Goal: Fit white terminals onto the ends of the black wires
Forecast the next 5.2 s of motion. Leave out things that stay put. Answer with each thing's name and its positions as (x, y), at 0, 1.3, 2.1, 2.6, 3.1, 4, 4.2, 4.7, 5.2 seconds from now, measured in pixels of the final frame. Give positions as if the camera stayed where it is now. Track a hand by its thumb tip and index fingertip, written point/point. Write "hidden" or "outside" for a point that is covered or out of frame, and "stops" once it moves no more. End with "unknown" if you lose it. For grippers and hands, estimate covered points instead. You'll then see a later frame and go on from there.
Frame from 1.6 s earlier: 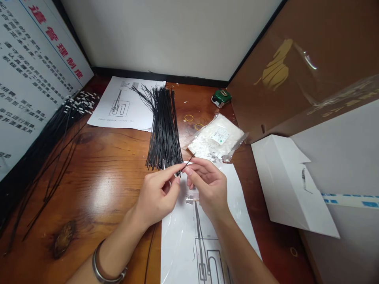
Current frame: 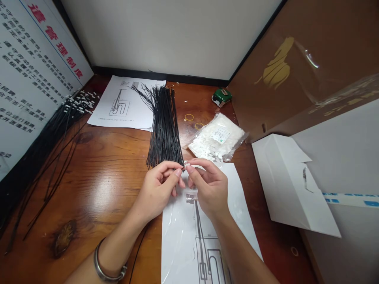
thin black wire: (145, 230) (148, 230) (148, 229) (148, 229) (161, 222) (153, 225) (152, 225) (155, 225) (162, 224)
left hand: (183, 169)/(185, 171) (182, 169)/(183, 173) (180, 169)/(181, 176) (179, 168)/(181, 175) (171, 158)/(171, 159) (180, 165)/(182, 166) (183, 167)/(183, 170) (182, 168)/(184, 171) (186, 173)/(185, 175)

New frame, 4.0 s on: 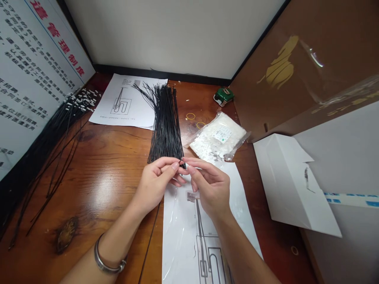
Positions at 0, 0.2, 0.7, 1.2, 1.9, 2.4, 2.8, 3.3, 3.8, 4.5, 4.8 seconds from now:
thin black wire: (155, 222) (154, 222) (157, 222) (164, 221) (154, 224) (144, 232) (148, 227) (147, 227) (146, 230) (144, 233) (144, 233)
left hand: (182, 163)/(183, 164) (184, 165)/(185, 168) (184, 166)/(186, 169) (188, 172)/(186, 173) (185, 169)/(187, 174) (186, 169)/(185, 174) (189, 168)/(184, 174) (187, 168)/(187, 171) (186, 167)/(185, 172) stops

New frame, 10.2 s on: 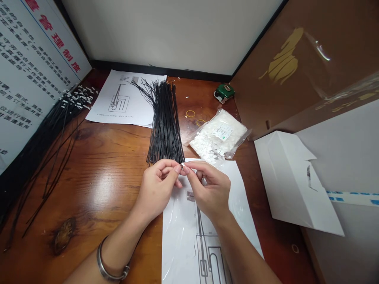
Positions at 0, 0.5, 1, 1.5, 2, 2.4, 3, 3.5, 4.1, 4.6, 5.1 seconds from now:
thin black wire: hidden hidden hidden hidden hidden hidden hidden hidden (148, 229) (151, 228) (158, 225)

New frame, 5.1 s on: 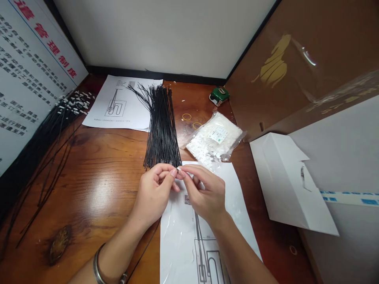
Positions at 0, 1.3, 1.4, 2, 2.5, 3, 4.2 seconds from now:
thin black wire: (155, 231) (155, 232) (155, 232) hidden hidden hidden (181, 224)

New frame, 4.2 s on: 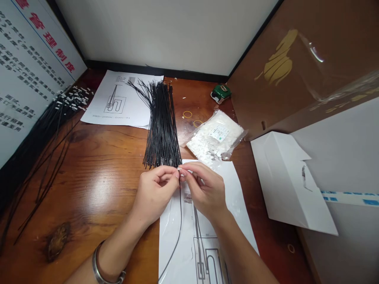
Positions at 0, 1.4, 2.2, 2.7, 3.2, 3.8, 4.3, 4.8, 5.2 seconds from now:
thin black wire: (181, 222) (176, 223) (176, 222) (180, 222) (178, 222) (168, 221) stops

